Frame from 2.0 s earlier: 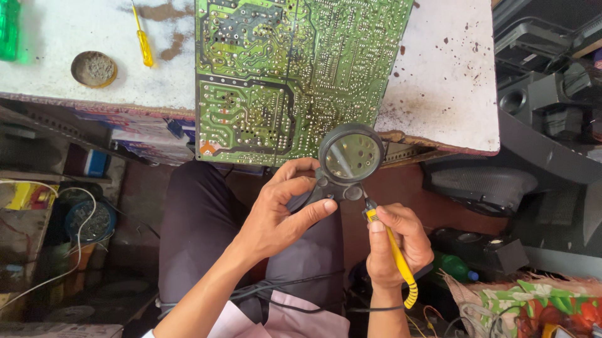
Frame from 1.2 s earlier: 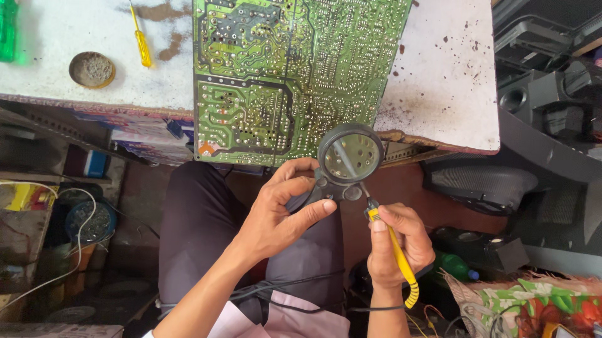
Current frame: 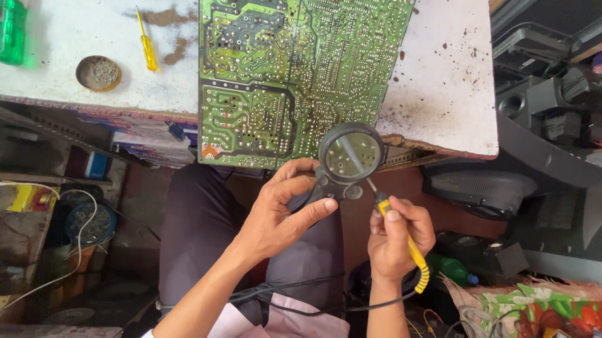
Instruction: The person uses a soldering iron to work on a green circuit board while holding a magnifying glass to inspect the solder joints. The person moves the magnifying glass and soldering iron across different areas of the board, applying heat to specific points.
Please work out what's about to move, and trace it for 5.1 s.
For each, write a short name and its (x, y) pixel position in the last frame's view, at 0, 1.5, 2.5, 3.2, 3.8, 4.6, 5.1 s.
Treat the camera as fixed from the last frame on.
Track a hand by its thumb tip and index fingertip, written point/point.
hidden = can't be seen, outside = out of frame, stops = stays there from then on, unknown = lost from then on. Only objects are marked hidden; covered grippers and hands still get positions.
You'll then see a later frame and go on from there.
yellow-handled soldering iron: (386, 209) (391, 208) (381, 216) (372, 218) stops
right hand: (392, 213)/(394, 204) (397, 212)/(400, 204) (385, 220)/(389, 210) (373, 221)/(380, 211) stops

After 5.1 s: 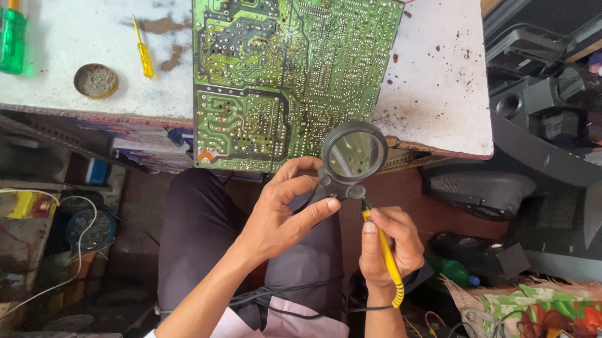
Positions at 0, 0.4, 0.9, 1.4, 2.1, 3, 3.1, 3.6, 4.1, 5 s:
yellow-handled soldering iron: (371, 218) (388, 223) (396, 220) (393, 213) (394, 209) (393, 212) (393, 211) (402, 217) (397, 215) (394, 211)
right hand: (370, 222)/(377, 212) (392, 229)/(398, 220) (403, 225)/(405, 217) (403, 218)/(401, 209) (406, 214)/(400, 208) (406, 216)/(399, 210) (406, 216)/(398, 210) (414, 220)/(408, 211) (409, 219)/(403, 212) (407, 215)/(401, 209)

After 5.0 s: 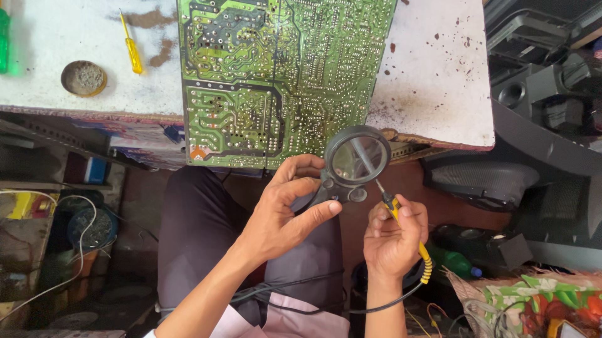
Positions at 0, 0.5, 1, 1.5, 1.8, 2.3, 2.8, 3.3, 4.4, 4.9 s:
black magnifying glass: (347, 175) (346, 175) (346, 176) (345, 176) (345, 177) (344, 177) (354, 171) (356, 163) (348, 162) (347, 163)
yellow-handled soldering iron: (393, 206) (393, 210) (390, 208) (393, 211) (390, 210) (390, 210) (410, 210) (407, 202) (381, 198) (388, 197)
left hand: (339, 210)/(333, 194) (337, 210)/(331, 194) (337, 211)/(330, 195) (335, 211)/(329, 196) (335, 212)/(329, 195) (335, 211)/(329, 195) (345, 206)/(333, 188) (346, 199)/(339, 182) (339, 198)/(334, 180) (338, 199)/(334, 180)
right hand: (407, 209)/(400, 203) (405, 214)/(400, 207) (403, 211)/(396, 205) (405, 215)/(400, 208) (402, 215)/(397, 207) (403, 215)/(397, 207) (425, 216)/(417, 208) (418, 208)/(417, 201) (386, 204)/(391, 195) (396, 201)/(398, 193)

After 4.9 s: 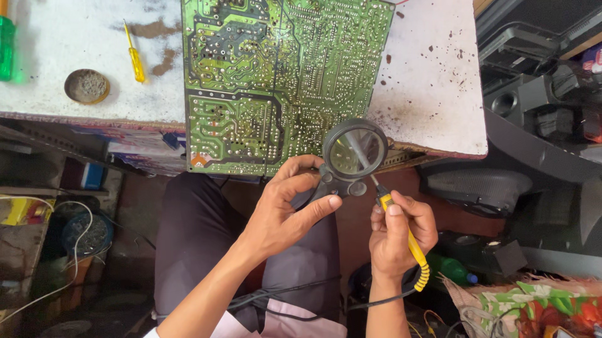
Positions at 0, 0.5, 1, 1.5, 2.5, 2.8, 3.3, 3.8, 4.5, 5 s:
black magnifying glass: (346, 169) (345, 177) (343, 184) (342, 184) (343, 184) (343, 185) (335, 189) (327, 190) (326, 191) (320, 192)
yellow-handled soldering iron: (387, 202) (403, 216) (376, 228) (371, 229) (372, 228) (377, 229) (386, 230) (378, 228) (375, 230) (374, 230)
left hand: (338, 204)/(333, 186) (335, 212)/(331, 194) (334, 218)/(328, 202) (333, 218)/(327, 202) (333, 218)/(324, 201) (332, 218)/(326, 202) (325, 223)/(322, 206) (319, 225)/(315, 206) (317, 227)/(313, 207) (312, 227)/(308, 209)
right hand: (394, 206)/(396, 199) (411, 224)/(410, 214) (381, 234)/(386, 224) (375, 235)/(379, 225) (377, 234)/(381, 224) (382, 235)/(386, 225) (393, 238)/(395, 227) (387, 235)/(387, 226) (382, 236)/(383, 227) (383, 236)/(382, 226)

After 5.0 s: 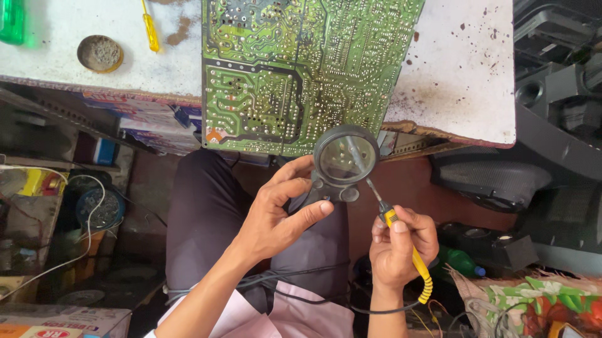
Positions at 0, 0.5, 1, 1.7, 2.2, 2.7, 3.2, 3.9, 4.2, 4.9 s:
black magnifying glass: (338, 175) (347, 179) (355, 186) (256, 169) (17, 78) (41, 10) (31, 15) (34, 19) (35, 20) (36, 25)
yellow-handled soldering iron: (390, 217) (447, 190) (452, 187) (366, 183) (146, 39) (148, 20) (105, 24) (114, 23) (104, 19) (170, 79)
small yellow screwdriver: (149, 21) (149, 21) (149, 21) (149, 21) (149, 21) (132, 9) (94, 46) (98, 48) (96, 44) (138, 96)
left hand: (329, 210)/(324, 192) (337, 213)/(330, 197) (345, 221)/(337, 203) (262, 204)/(266, 188) (104, 101)/(58, 91) (122, 60)/(65, 48) (108, 60)/(60, 51) (110, 60)/(63, 53) (113, 61)/(65, 54) (116, 65)/(63, 55)
right hand: (400, 223)/(399, 213) (469, 201)/(457, 185) (473, 196)/(462, 180) (393, 218)/(384, 165) (126, 49)/(128, 41) (141, 25)/(133, 3) (104, 49)/(89, 33) (106, 50)/(98, 36) (103, 43)/(89, 27) (154, 106)/(153, 93)

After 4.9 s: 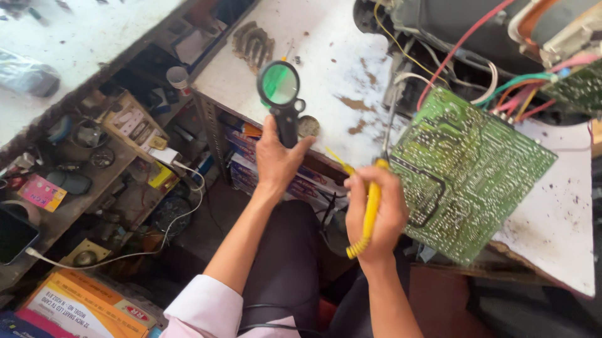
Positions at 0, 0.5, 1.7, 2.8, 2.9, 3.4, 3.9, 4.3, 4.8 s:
black magnifying glass: (283, 102) (322, 200) (446, 272) (447, 273) (447, 273) (448, 273) (445, 268) stops
yellow-handled soldering iron: (381, 168) (514, 312) (488, 288) (494, 293) (493, 291) (491, 290) (564, 300) (578, 263) (582, 292)
small yellow screwdriver: (347, 168) (479, 291) (466, 285) (469, 286) (471, 284) (470, 286) (530, 270) (550, 248) (557, 251)
left hand: (312, 137)/(284, 121) (341, 222)/(339, 215) (438, 300)/(426, 281) (438, 301)/(431, 279) (438, 301)/(431, 279) (440, 301)/(435, 279) (438, 297)/(417, 281) (439, 293)/(425, 278) (440, 292)/(425, 278)
right hand: (357, 178)/(366, 172) (484, 303)/(508, 311) (457, 283)/(475, 289) (460, 285)/(480, 294) (461, 283)/(480, 292) (458, 283)/(477, 291) (529, 285)/(544, 289) (553, 259)/(566, 258) (567, 293)/(574, 285)

